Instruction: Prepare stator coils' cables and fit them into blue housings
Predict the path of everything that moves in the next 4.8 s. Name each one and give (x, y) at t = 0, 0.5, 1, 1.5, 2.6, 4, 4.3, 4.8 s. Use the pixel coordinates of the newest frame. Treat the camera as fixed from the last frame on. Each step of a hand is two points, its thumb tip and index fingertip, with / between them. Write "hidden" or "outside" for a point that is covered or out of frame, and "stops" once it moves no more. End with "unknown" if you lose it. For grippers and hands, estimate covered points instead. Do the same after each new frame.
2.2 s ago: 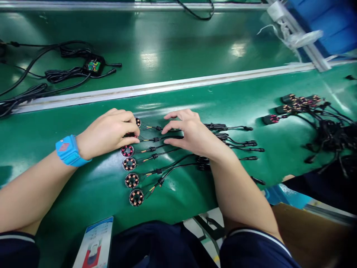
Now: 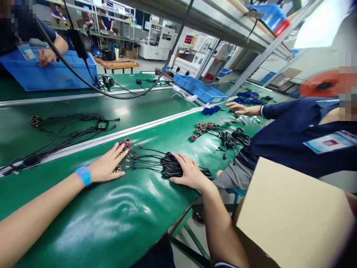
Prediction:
bunch of stator coils with black cables: (165, 162) (194, 144) (193, 150) stops
copper stator coil with black cable: (73, 137) (73, 137) (73, 137) (73, 137) (114, 129) (116, 127) (94, 150) (76, 154)
copper stator coil with black cable: (84, 118) (84, 118) (84, 118) (84, 118) (84, 118) (106, 120) (89, 136) (80, 142)
left hand: (126, 169)/(129, 150) (141, 159)/(141, 138) (135, 214)/(139, 195) (138, 220)/(145, 207) (105, 125)/(102, 119) (80, 149)/(71, 150) (81, 186)/(71, 184) (75, 191)/(68, 188)
right hand: (172, 178)/(172, 153) (191, 149)/(199, 139) (119, 160)/(117, 149) (119, 160)/(116, 151) (135, 138)/(139, 131) (126, 144)/(127, 136) (121, 140)/(117, 131) (104, 130)/(98, 130)

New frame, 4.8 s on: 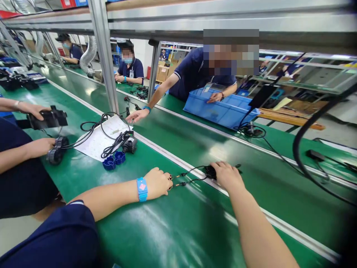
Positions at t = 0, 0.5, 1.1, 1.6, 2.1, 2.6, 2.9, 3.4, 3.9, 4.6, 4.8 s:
copper stator coil with black cable: (198, 179) (233, 260) outside outside outside outside outside outside outside outside outside
copper stator coil with black cable: (198, 168) (236, 246) outside (241, 264) (241, 264) (241, 264) (241, 264) (241, 264) (241, 264) (220, 256) (219, 257)
left hand: (167, 195)/(165, 187) (174, 217)/(173, 215) (180, 230)/(180, 226) (185, 237)/(181, 228) (185, 231)/(183, 227) (177, 230)/(175, 223) (181, 226)/(185, 228) (178, 232)/(176, 224) (186, 224)/(182, 218) (186, 221)/(188, 220) (186, 223)/(192, 222)
right hand: (218, 174)/(210, 167) outside outside outside (203, 265)/(205, 266) outside outside outside outside/(205, 267) (218, 252)/(215, 249) (219, 253)/(216, 250)

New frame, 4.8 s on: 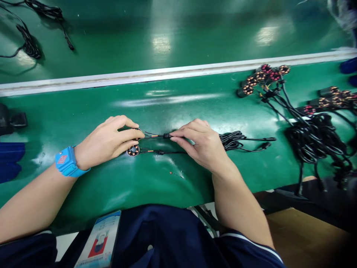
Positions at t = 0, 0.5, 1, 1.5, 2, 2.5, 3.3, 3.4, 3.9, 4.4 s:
red stator coil with black cable: hidden (41, 34) (41, 34) (41, 34) (41, 34) (57, 26) (76, 4) (122, 47) (206, 84) (199, 108)
silver-sided stator coil with black cable: hidden (58, 9) (58, 9) (58, 9) (58, 9) (73, 20) (128, 25) (154, 52) (205, 73) (196, 102)
left hand: (137, 143)/(143, 136) (137, 142)/(134, 124) (136, 145)/(134, 138) (127, 117)/(128, 117) (133, 123)/(134, 121) (138, 125)/(136, 121) (116, 88)/(109, 63) (121, 77)/(122, 50) (134, 67)/(130, 60) (142, 118)/(137, 100)
right hand: (172, 137)/(170, 136) (171, 137)/(169, 135) (167, 141)/(168, 137) (117, 92)/(122, 90) (100, 57)/(101, 59) (92, 45)/(96, 41) (154, 64)/(156, 56) (172, 85)/(176, 79) (214, 101)/(220, 93) (225, 116)/(227, 111)

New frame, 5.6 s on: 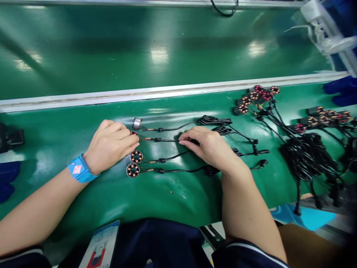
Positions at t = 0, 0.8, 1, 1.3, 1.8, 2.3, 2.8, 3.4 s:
left hand: (138, 142)/(135, 141) (137, 146)/(131, 142) (138, 143)/(136, 139) (143, 138)/(141, 141) (143, 135)/(146, 135) (139, 129)/(144, 124) (134, 135)/(131, 128) (138, 143)/(134, 135)
right hand: (182, 141)/(181, 141) (183, 142)/(182, 143) (183, 142)/(182, 143) (183, 142)/(183, 143) (184, 141)/(183, 143) (183, 142)/(183, 143) (185, 128)/(181, 127) (189, 131)/(187, 131)

